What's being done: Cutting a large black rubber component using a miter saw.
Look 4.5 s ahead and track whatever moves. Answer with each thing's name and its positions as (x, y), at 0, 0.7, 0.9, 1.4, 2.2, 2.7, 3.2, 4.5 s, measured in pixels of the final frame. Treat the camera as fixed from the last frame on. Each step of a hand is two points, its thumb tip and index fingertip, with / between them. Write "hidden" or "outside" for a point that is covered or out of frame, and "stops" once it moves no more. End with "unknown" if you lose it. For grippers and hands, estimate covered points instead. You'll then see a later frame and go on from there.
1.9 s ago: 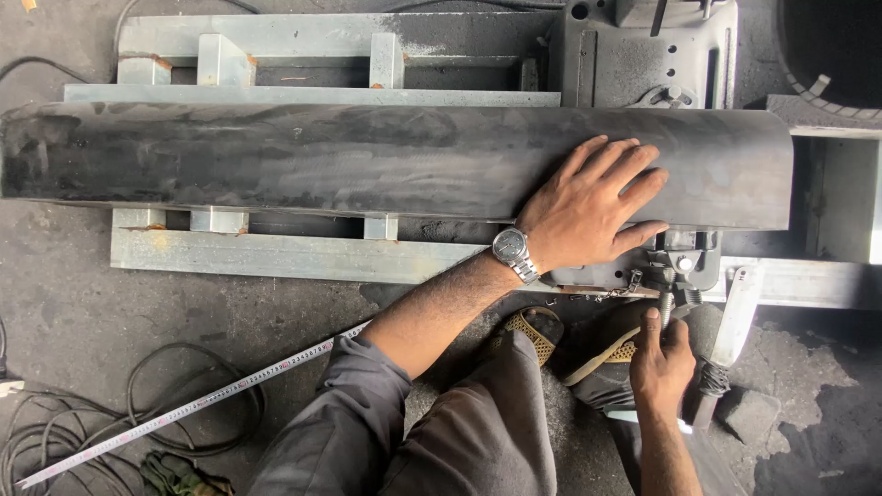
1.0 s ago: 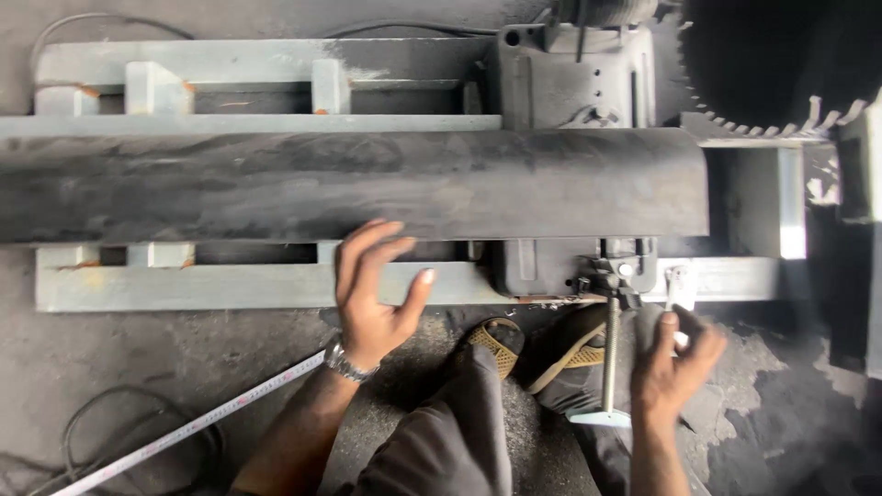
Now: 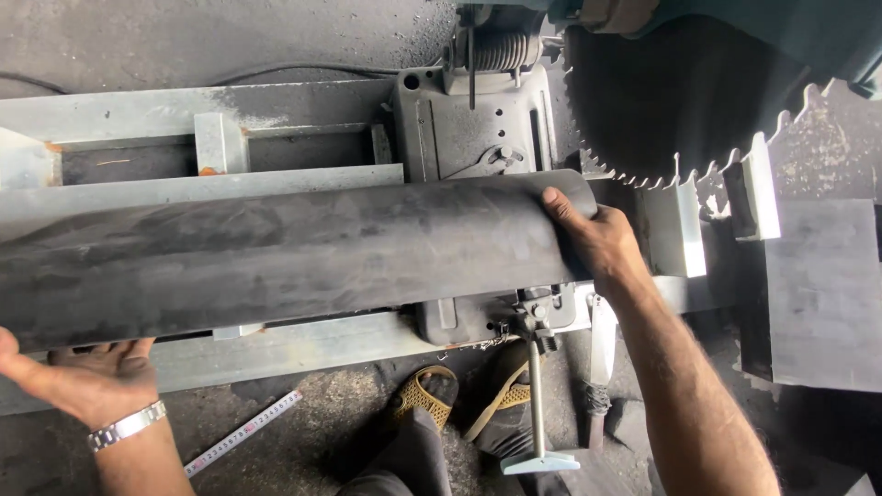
large black rubber cylinder: (269, 260) (263, 246) (276, 270) (339, 250) (409, 258) (401, 266) (425, 251) (486, 235)
left hand: (9, 344)/(51, 309) (193, 337)/(220, 327) (269, 312)/(291, 317) (267, 334)/(297, 308) (369, 341)/(361, 347) (357, 351)/(356, 354) (267, 342)/(275, 300) (335, 333)/(336, 305)
right hand: (548, 198)/(565, 228) (626, 217)/(658, 222) (625, 214)/(648, 221) (629, 246)/(646, 238) (721, 239)/(713, 232) (739, 194)/(723, 217) (746, 182)/(726, 201) (799, 212)/(768, 204)

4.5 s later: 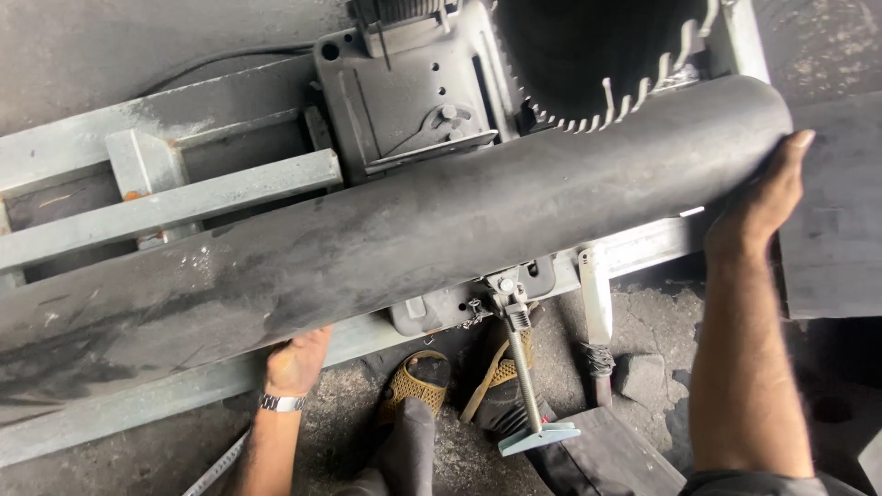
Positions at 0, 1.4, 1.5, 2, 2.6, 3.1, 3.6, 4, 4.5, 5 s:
large black rubber cylinder: (379, 245) (363, 250) (367, 252) (367, 236) (368, 238) (365, 239) (368, 235) (350, 236) (347, 231) (360, 221)
metal vise screw with T-handle: (524, 379) (524, 379) (524, 379) (524, 379) (524, 379) (524, 379) (524, 379) (513, 377) (513, 364) (507, 388)
left hand: (304, 339)/(302, 310) (193, 373)/(237, 295) (188, 371)/(235, 288) (180, 357)/(224, 270) (182, 361)/(229, 265) (204, 359)/(252, 276) (234, 340)/(286, 294) (237, 340)/(294, 292) (231, 336)/(296, 290) (250, 331)/(307, 298)
right hand: (812, 142)/(776, 134) (680, 212)/(612, 195) (683, 213)/(613, 195) (669, 213)/(603, 192) (648, 221)/(597, 199) (651, 215)/(615, 188) (655, 349)/(622, 346) (624, 396)/(569, 363) (593, 381)/(551, 366) (529, 343)/(528, 309)

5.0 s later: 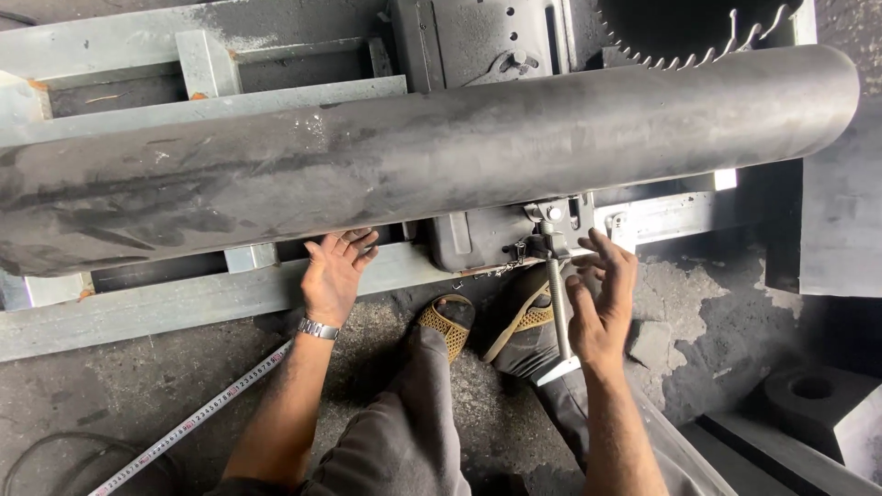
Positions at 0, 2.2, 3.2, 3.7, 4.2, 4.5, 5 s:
large black rubber cylinder: (413, 156) (418, 172) (430, 141) stops
metal vise screw with T-handle: (558, 311) (558, 320) (553, 297) (551, 299) (547, 301) stops
right hand: (577, 277)/(581, 243) (690, 196)/(654, 194) (620, 348)/(566, 339) (571, 361)/(584, 350) (552, 357)/(536, 361) (552, 353)/(540, 354) (556, 349)/(534, 353)

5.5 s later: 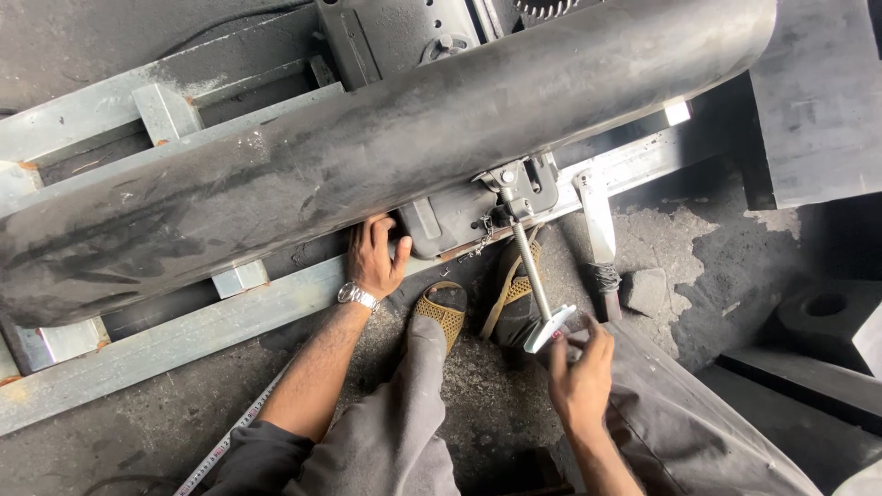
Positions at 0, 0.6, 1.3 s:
right hand: (559, 331)/(574, 325) (577, 313)/(535, 327) (528, 298)/(544, 284)

